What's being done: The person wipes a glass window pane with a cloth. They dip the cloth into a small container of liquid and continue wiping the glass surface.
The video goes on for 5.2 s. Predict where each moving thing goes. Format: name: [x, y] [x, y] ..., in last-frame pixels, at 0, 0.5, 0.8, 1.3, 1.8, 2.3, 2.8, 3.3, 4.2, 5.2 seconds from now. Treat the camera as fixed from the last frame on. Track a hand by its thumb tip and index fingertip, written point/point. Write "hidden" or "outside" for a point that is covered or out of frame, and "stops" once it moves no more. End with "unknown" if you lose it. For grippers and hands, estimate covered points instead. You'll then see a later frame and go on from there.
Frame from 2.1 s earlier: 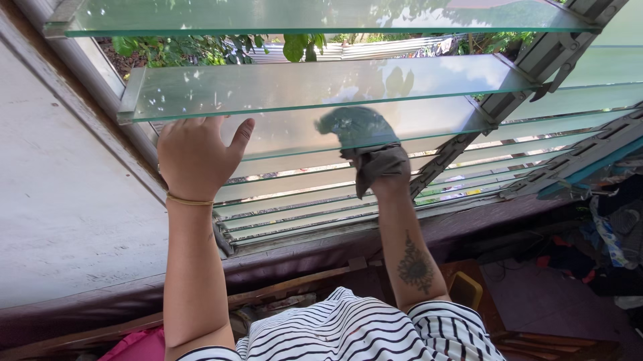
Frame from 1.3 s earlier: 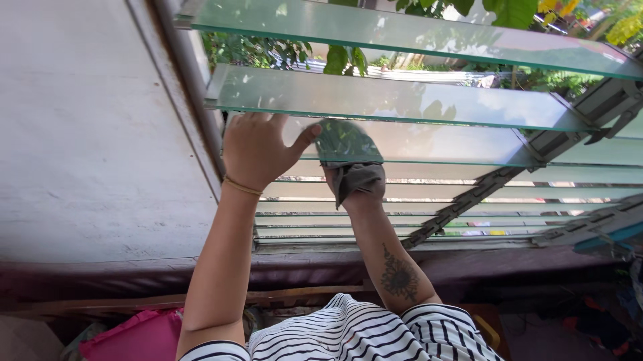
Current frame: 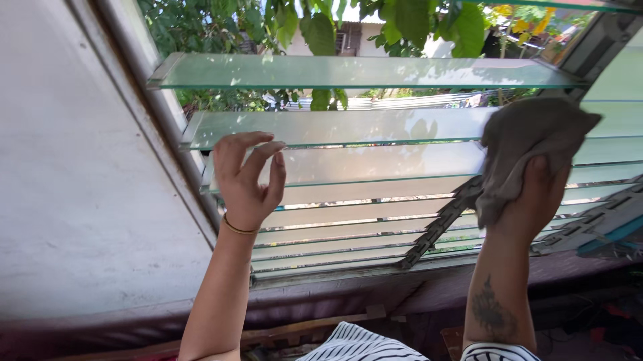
gray cleaning cloth: [527, 145] [399, 107] [362, 110] [498, 114] [493, 113] [418, 109] [290, 111] [256, 104] [511, 117] [525, 124]
left hand: [277, 154]/[280, 146] [294, 143]/[293, 134] [284, 146]/[290, 136] [280, 146]/[285, 134] [284, 151]/[286, 139] [293, 151]/[295, 137] [296, 179]/[270, 135] [286, 177]/[265, 136] [300, 148]/[298, 134] [281, 163]/[283, 149]
right hand: [539, 161]/[555, 136] [359, 124]/[344, 108] [354, 125]/[336, 112] [484, 103]/[482, 94] [494, 108]/[489, 98] [400, 124]/[389, 110] [263, 140]/[242, 93] [245, 150]/[216, 135] [521, 133]/[518, 106] [527, 141]/[532, 120]

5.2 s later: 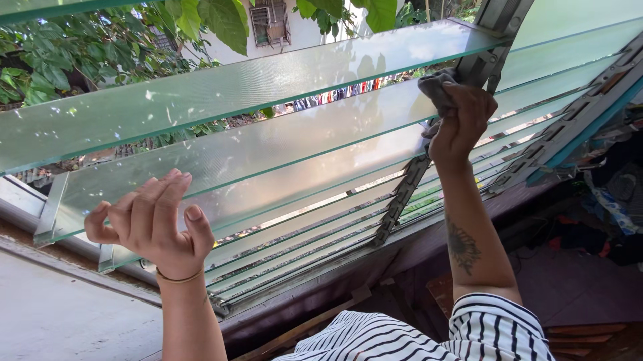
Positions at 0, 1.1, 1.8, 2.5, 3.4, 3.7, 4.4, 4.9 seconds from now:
gray cleaning cloth: [438, 92] [111, 167] [295, 135] [404, 158] [395, 181] [400, 167] [401, 131] [401, 121]
left hand: [185, 201]/[189, 181] [103, 283]/[83, 211] [188, 182]/[173, 160] [199, 184]/[189, 169] [198, 182]/[188, 166] [200, 182]/[189, 167] [200, 183]/[190, 167] [205, 178]/[194, 161]
right hand: [444, 109]/[443, 87] [87, 255]/[65, 222] [292, 168]/[270, 157] [407, 177]/[441, 157] [430, 164]/[418, 153] [434, 147]/[418, 130] [436, 118]/[421, 99] [434, 102]/[425, 86]

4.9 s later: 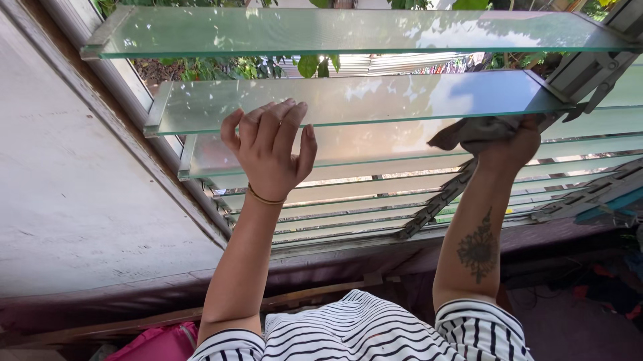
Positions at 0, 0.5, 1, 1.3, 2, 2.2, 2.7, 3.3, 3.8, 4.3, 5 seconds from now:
gray cleaning cloth: [484, 118] [428, 121] [505, 148] [481, 132] [263, 83] [249, 86] [242, 108] [250, 103] [428, 122] [493, 88] [269, 66]
left hand: [306, 124]/[301, 105] [307, 122]/[302, 103] [302, 124]/[299, 104] [303, 127]/[299, 102] [326, 172]/[317, 111] [316, 174]/[308, 114] [302, 172]/[296, 123] [304, 176]/[300, 137] [319, 165]/[316, 131] [283, 133]/[283, 101] [253, 151]/[234, 100]
right hand: [530, 105]/[525, 86] [470, 103]/[471, 100] [573, 133]/[555, 114] [519, 124]/[529, 120] [326, 108]/[291, 95] [303, 115]/[273, 107] [293, 123]/[269, 118] [279, 116]/[266, 102] [409, 108]/[409, 86] [477, 105]/[504, 80] [244, 113]/[239, 81]

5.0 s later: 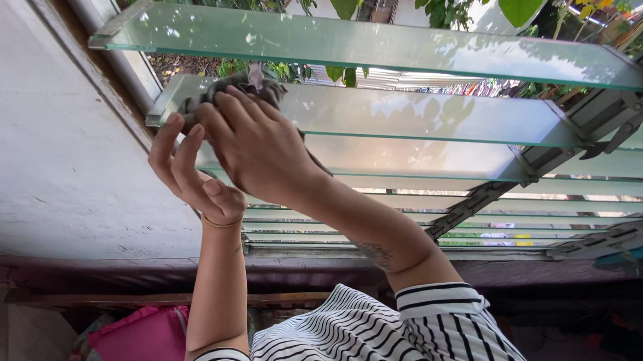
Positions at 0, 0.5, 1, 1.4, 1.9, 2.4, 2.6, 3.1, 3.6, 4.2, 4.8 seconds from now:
gray cleaning cloth: [239, 94] [406, 131] [289, 116] [251, 145] [326, 132] [487, 127] [493, 116] [499, 122] [428, 157] [442, 139] [622, 81]
left hand: [206, 182]/[196, 129] [239, 146]/[249, 124] [228, 156]/[237, 125] [227, 150]/[201, 103] [235, 139]/[236, 111] [237, 141]/[233, 116] [240, 143]/[234, 118] [229, 142]/[229, 122] [238, 146]/[240, 126] [328, 144]/[319, 125] [318, 141]/[311, 121]
right hand: [211, 138]/[206, 108] [411, 143]/[415, 127] [279, 132]/[262, 92] [207, 118]/[166, 83] [284, 91]/[290, 77] [471, 89]/[475, 73] [503, 83]/[510, 62] [475, 91]/[493, 81] [397, 115]/[401, 96] [416, 152]/[415, 125] [532, 90]/[557, 49]

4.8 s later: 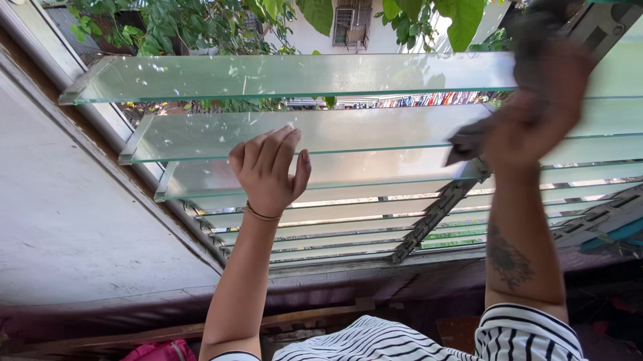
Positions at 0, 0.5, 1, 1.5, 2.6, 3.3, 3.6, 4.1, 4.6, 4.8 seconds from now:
gray cleaning cloth: [527, 75] [348, 65] [516, 114] [425, 106] [348, 113] [188, 48] [294, 51] [442, 57] [365, 47] [293, 55]
left hand: [302, 147]/[295, 131] [298, 148]/[293, 132] [297, 146]/[294, 130] [306, 144]/[300, 127] [300, 143]/[292, 126] [306, 153]/[286, 132] [292, 143]/[285, 127] [240, 138]/[238, 123] [203, 96]/[175, 59] [214, 97]/[186, 63]
right hand: [467, 89]/[477, 56] [306, 88]/[308, 68] [514, 53]/[516, 55] [366, 57]/[366, 53] [265, 51]/[287, 59] [72, 84]/[123, 78] [251, 72]/[255, 60] [445, 40]/[440, 47] [306, 62]/[320, 57] [184, 90]/[225, 59]

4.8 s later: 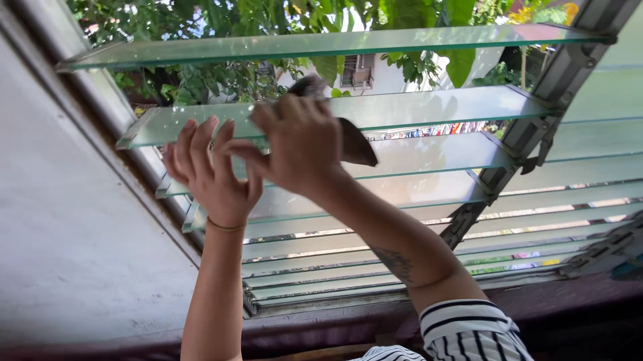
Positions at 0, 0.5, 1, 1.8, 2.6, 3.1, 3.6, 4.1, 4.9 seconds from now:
gray cleaning cloth: [321, 110] [398, 95] [521, 86] [397, 96] [449, 147] [446, 161] [546, 154] [409, 147] [541, 141]
left hand: [252, 150]/[228, 122] [240, 148]/[230, 125] [241, 153]/[231, 130] [236, 148]/[229, 123] [245, 150]/[235, 126] [244, 148]/[234, 123] [249, 150]/[238, 123] stops
right hand: [227, 148]/[262, 117] [347, 134]/[363, 113] [529, 92]/[510, 96] [354, 128]/[368, 102] [440, 158]/[448, 144] [455, 153]/[448, 137] [589, 149]/[572, 131] [433, 114]/[434, 127] [585, 111]/[572, 108]

